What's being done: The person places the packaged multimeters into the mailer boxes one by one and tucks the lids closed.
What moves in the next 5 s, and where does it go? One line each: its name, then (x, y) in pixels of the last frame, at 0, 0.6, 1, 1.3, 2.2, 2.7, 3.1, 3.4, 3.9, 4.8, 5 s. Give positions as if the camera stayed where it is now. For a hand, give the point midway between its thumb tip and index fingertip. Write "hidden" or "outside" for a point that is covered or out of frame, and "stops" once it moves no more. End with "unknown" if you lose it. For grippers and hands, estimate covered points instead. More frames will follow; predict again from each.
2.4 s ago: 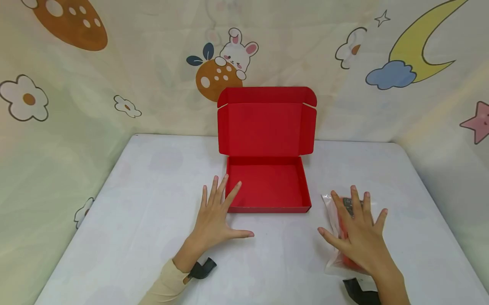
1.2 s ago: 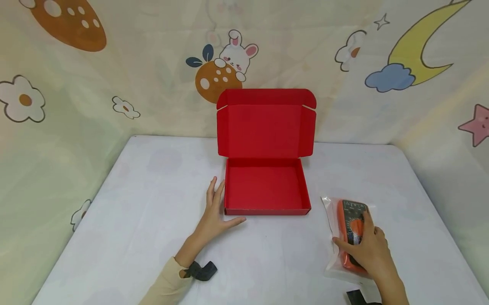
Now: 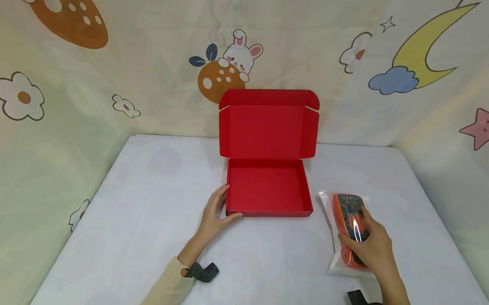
bagged orange multimeter: (351, 228) (343, 218) (335, 213) (324, 212) (307, 209) (301, 204) (299, 199) (297, 198) (285, 192) (274, 191) (271, 191)
right hand: (356, 222) (345, 212) (334, 209) (323, 207) (304, 207) (299, 204) (297, 198) (294, 196) (283, 194) (271, 192) (268, 193)

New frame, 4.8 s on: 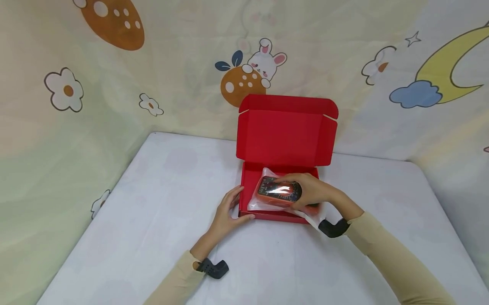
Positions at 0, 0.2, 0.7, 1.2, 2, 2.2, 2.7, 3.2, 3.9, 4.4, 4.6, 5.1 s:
bagged orange multimeter: (289, 195) (287, 195) (282, 194) (279, 191) stops
left hand: (250, 202) (250, 202) (250, 202) (249, 202) (250, 202) (250, 202) (251, 202) (244, 185) (242, 138) (253, 144) (256, 148) (254, 152)
right hand: (286, 196) (283, 197) (278, 197) (274, 194) (274, 193) (274, 193) (277, 195) (290, 179) (339, 135) (333, 143) (330, 144) (329, 148)

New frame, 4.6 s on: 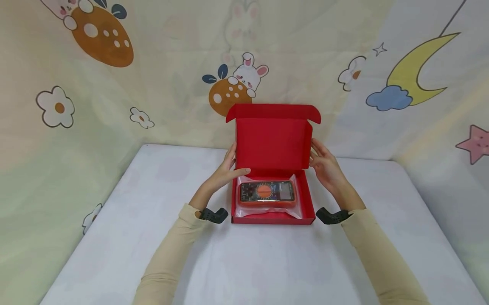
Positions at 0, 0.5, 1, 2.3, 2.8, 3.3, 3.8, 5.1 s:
red mailer box: (272, 171) (273, 171) (273, 172) (275, 179) (274, 186) (274, 189) (274, 191) (273, 194)
left hand: (244, 154) (243, 158) (240, 160) (227, 157) (226, 160) (225, 160) (239, 171) (239, 195)
right hand: (314, 148) (313, 151) (314, 154) (325, 159) (328, 165) (331, 165) (322, 173) (323, 196)

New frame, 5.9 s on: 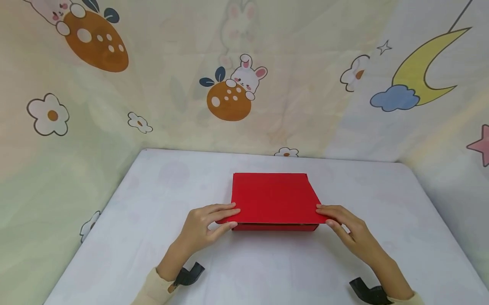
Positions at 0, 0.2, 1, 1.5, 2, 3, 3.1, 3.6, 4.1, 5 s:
left hand: (239, 218) (239, 222) (241, 233) (241, 237) (241, 240) (238, 238) (238, 238) (237, 237) (237, 236) (240, 228)
right hand: (323, 218) (322, 222) (319, 234) (319, 239) (319, 241) (320, 242) (319, 242) (320, 238) (321, 235) (313, 232)

